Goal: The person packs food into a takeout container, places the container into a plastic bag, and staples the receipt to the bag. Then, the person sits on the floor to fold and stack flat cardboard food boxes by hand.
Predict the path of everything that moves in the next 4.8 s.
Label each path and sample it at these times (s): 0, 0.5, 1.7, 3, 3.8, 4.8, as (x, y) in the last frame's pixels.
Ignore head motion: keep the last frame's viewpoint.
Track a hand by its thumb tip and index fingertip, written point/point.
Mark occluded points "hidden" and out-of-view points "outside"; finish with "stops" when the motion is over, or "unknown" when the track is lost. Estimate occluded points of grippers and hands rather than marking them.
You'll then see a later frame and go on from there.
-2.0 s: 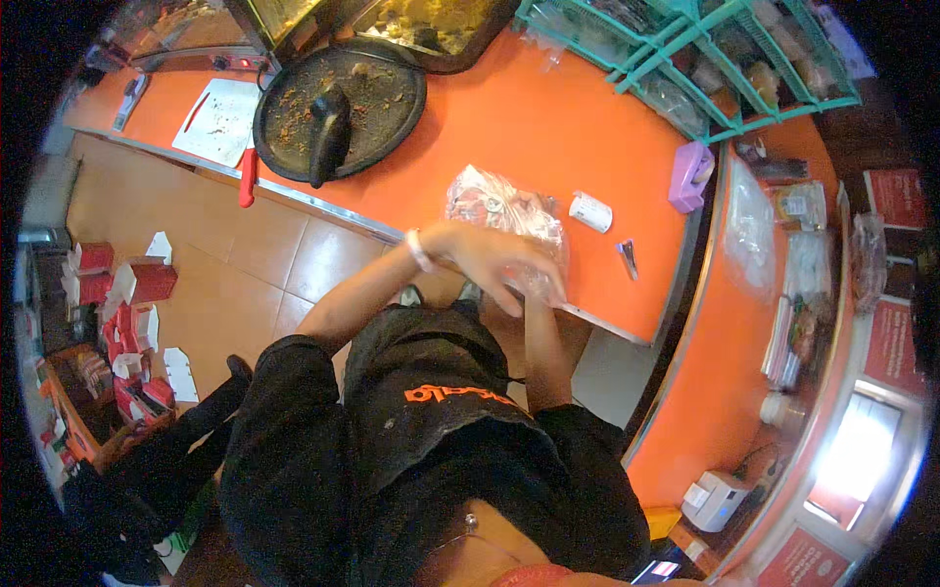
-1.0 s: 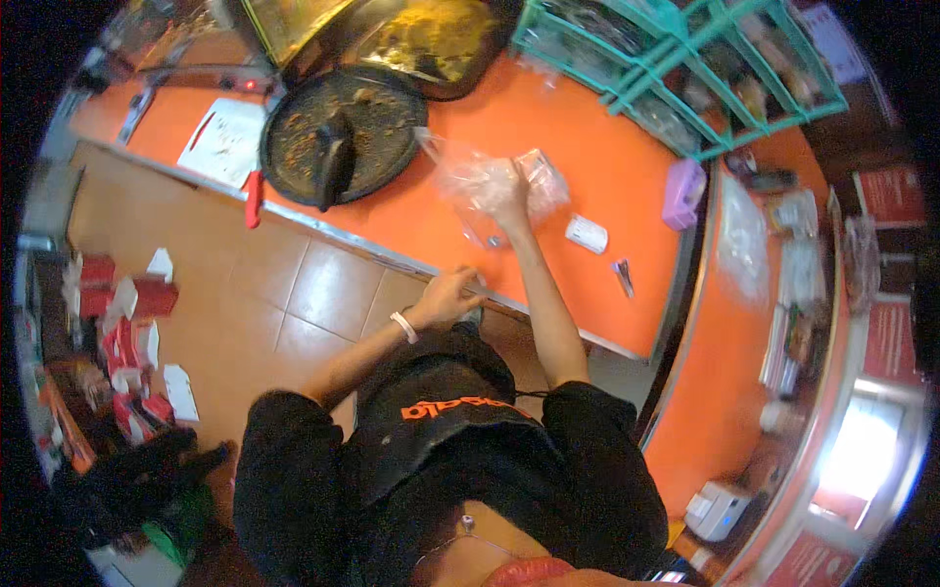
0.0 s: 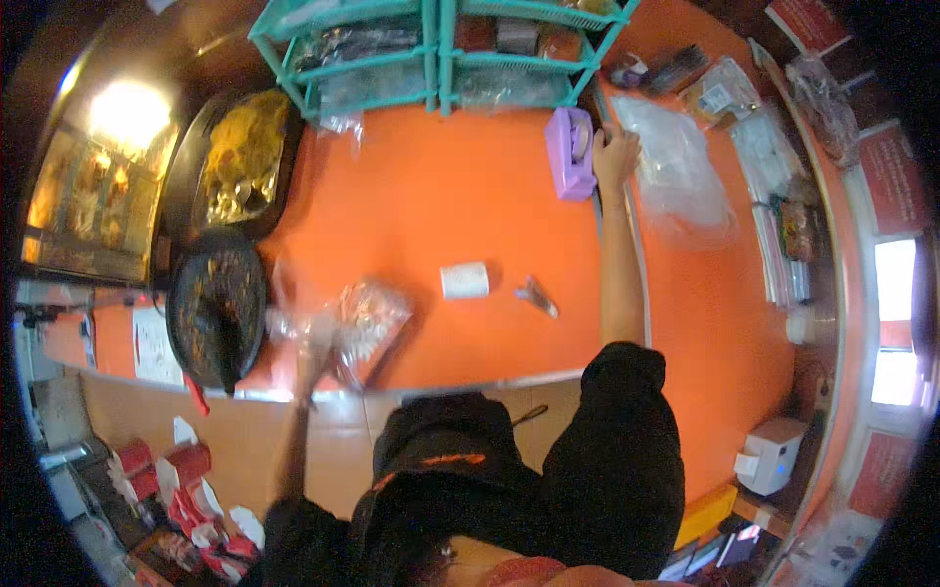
red takeout box in clear plastic bag: (364, 326) (354, 363) (373, 339) (371, 343) (371, 345) (369, 338)
white paper receipt: (464, 280) (464, 280) (464, 280) (464, 280) (464, 280) (401, 306)
left hand: (340, 356)/(341, 342) (350, 391)/(348, 385) (350, 354)/(347, 331) (370, 333)/(361, 325) (378, 335)/(363, 326) (365, 326)/(360, 307)
right hand: (600, 135)/(612, 127) (649, 69)/(653, 69) (642, 45)/(644, 46) (385, 324)/(384, 319) (390, 329)/(388, 325) (413, 313)/(414, 301)

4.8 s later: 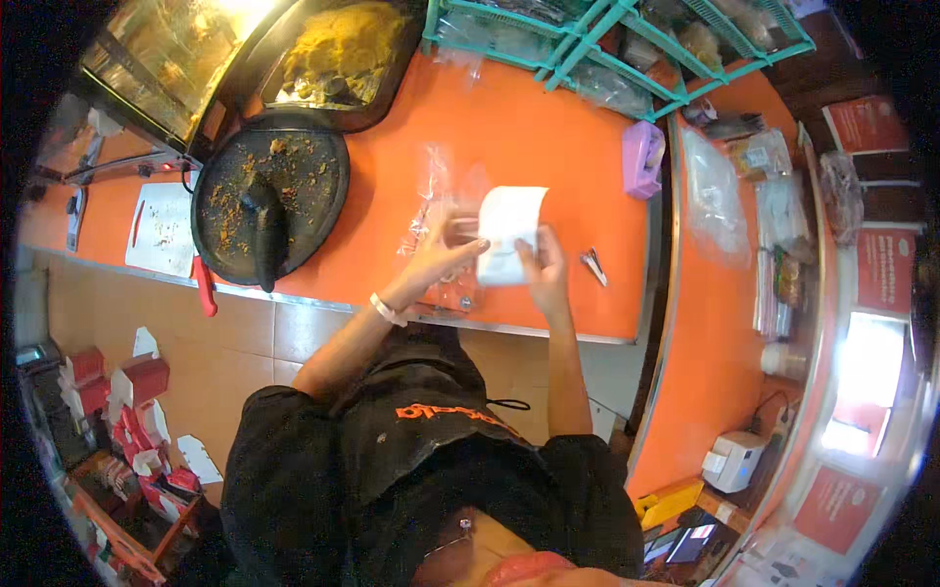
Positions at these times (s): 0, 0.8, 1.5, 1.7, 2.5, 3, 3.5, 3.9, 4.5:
white paper receipt: (508, 235) (452, 204) (432, 215) (434, 216) (400, 200) (394, 277) (419, 272) (421, 285) (418, 319)
small metal and purple stapler: (593, 266) (563, 230) (471, 208) (459, 214) (548, 221) (557, 249) stops
left hand: (485, 241)/(478, 224) (452, 182)/(448, 174) (434, 196)/(430, 185) (438, 201)/(438, 193) (379, 189)/(384, 186) (371, 266)/(380, 252) (399, 263)/(408, 256) (414, 275)/(414, 268) (428, 304)/(428, 278)
right hand: (521, 243)/(522, 234) (558, 226)/(562, 211) (452, 215)/(455, 193) (443, 219)/(441, 195) (530, 225)/(539, 212) (614, 196)/(620, 194) (647, 184)/(644, 185) (639, 195)/(635, 197) (447, 295)/(450, 290)

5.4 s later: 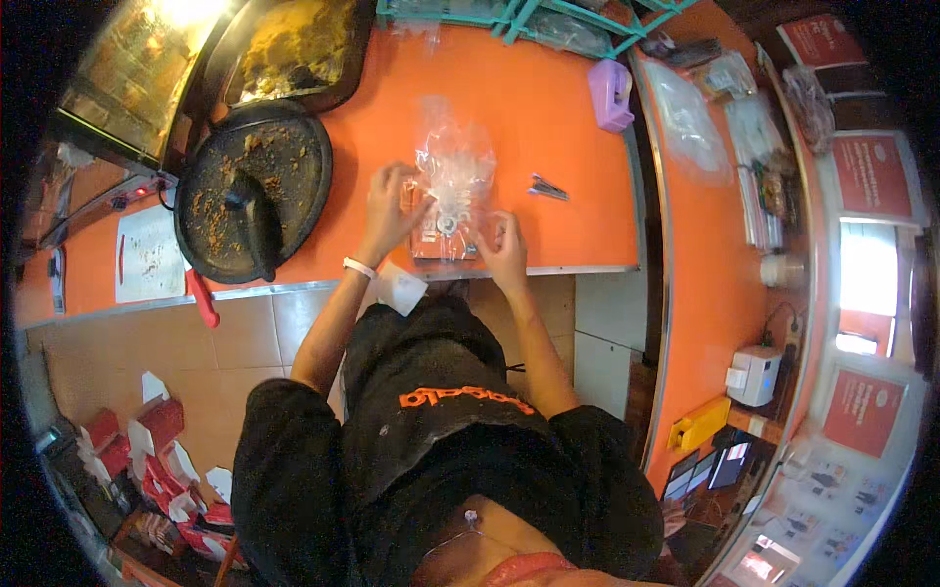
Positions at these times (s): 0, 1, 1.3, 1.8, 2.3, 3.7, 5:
red takeout box in clear plastic bag: (451, 208) (451, 208) (451, 208) (451, 208) (451, 208) (436, 197) (522, 227)
white paper receipt: (399, 288) (379, 307) (394, 280) (432, 260) (476, 242) (409, 275) (520, 278)
left hand: (425, 210)/(410, 187) (372, 349)/(384, 322) (377, 283)/(380, 271) (425, 256)/(425, 247) (456, 238)/(447, 236) (431, 259)/(420, 234) (528, 185)/(537, 175)
right hand: (472, 233)/(493, 214) (497, 238)/(489, 235) (498, 243)/(493, 228) (629, 143)/(631, 142) (622, 115)/(619, 116) (438, 245)/(439, 233) (615, 304)/(627, 306)

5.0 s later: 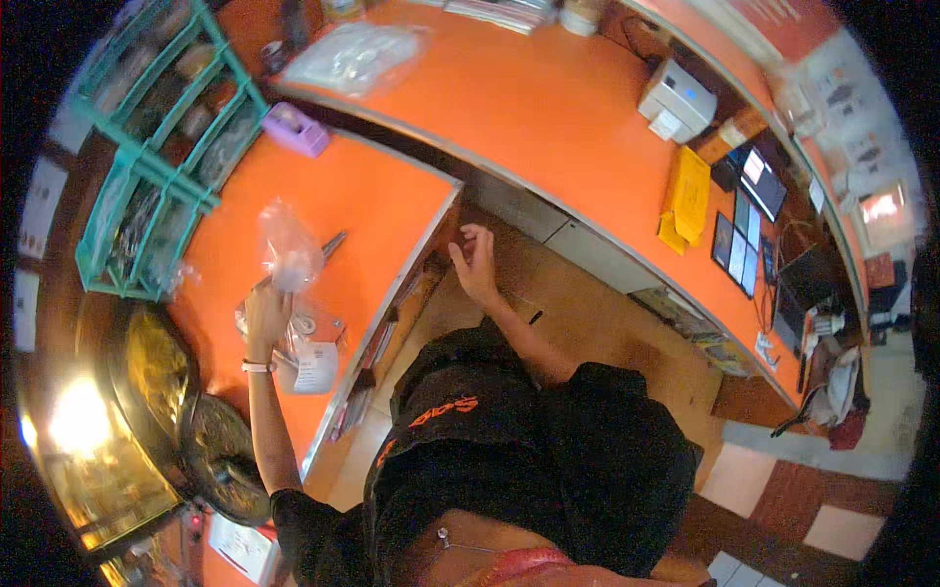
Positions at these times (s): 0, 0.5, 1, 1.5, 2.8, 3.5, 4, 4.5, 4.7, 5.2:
red takeout box in clear plastic bag: (301, 323) (558, 107) (589, 64) (550, 56) hidden hidden hidden hidden hidden hidden
white paper receipt: (313, 367) (583, 132) (608, 89) (584, 79) hidden hidden hidden hidden hidden hidden
left hand: (285, 289)/(284, 274) (526, 78)/(525, 72) (576, 46)/(569, 43) (321, 292)/(300, 297) (425, 403)/(427, 408) (477, 420)/(481, 421) (480, 449)/(485, 449) (460, 457)/(463, 457) stops
right hand: (453, 244)/(464, 230) (609, 170)/(622, 164) (615, 181)/(623, 177) (375, 226)/(355, 203) (238, 203)/(231, 195) (287, 388)/(267, 392) (211, 358)/(208, 348) (206, 355)/(205, 351) (192, 361)/(190, 358) (181, 357)/(179, 354)

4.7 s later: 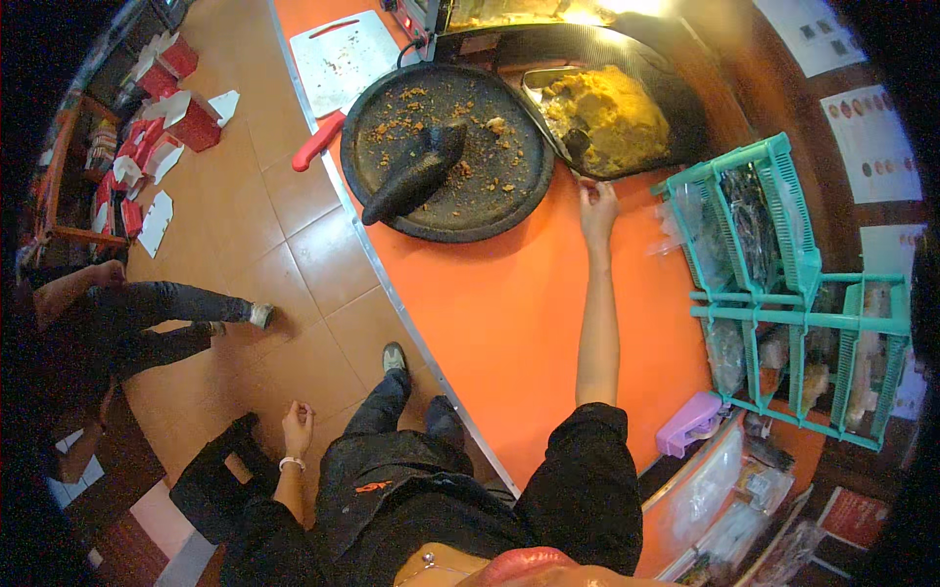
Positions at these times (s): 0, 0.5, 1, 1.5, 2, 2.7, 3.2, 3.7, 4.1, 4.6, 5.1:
red-handled knife: (326, 132) (326, 132) (326, 132) (326, 132) (326, 132) (326, 132) (326, 132) (326, 132) (326, 132) (269, 172) (257, 175)
metal tray of yellow crumbs: (607, 117) (606, 110) (601, 115) (580, 109) stops
left hand: (309, 410)/(306, 412) (309, 409)/(307, 413) (300, 396)/(299, 401) (263, 362)/(261, 362) (239, 187)/(240, 188) (178, 204)/(178, 211) (184, 90)/(184, 93) (239, 43)/(242, 42) (269, 86)/(276, 86) (271, 184)/(273, 182) (250, 205)/(255, 206)
right hand: (583, 186)/(587, 183) (597, 173)/(601, 171) (610, 185)/(602, 184) (566, 198)/(573, 205) (533, 202)/(554, 209) outside (296, 130)/(292, 163) (150, 183)/(155, 195) (161, 179)/(164, 198) (236, 197)/(243, 204) (236, 191)/(245, 214)

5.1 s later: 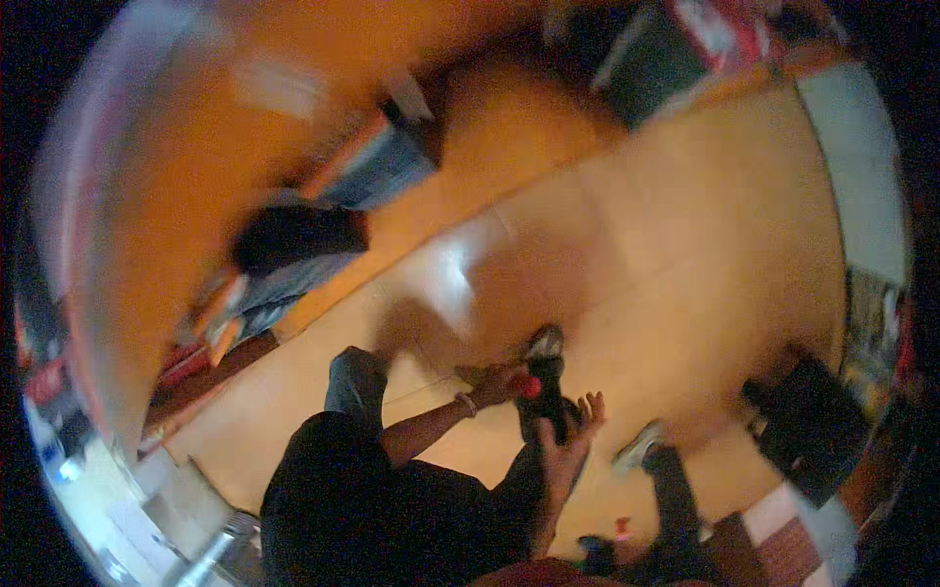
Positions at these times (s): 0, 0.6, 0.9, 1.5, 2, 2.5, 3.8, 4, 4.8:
red-handled knife: (514, 383) (834, 131) hidden hidden hidden hidden hidden hidden hidden
white cutting board: (176, 49) (176, 49) (222, 53) hidden hidden hidden hidden hidden hidden
left hand: (527, 391)/(527, 381) (71, 130)/(83, 148) (126, 89)/(136, 126) (96, 350)/(89, 362) (115, 307)/(71, 340) (173, 577)/(188, 566) (251, 547)/(259, 532) (233, 528)/(241, 518) (232, 461)/(233, 455)

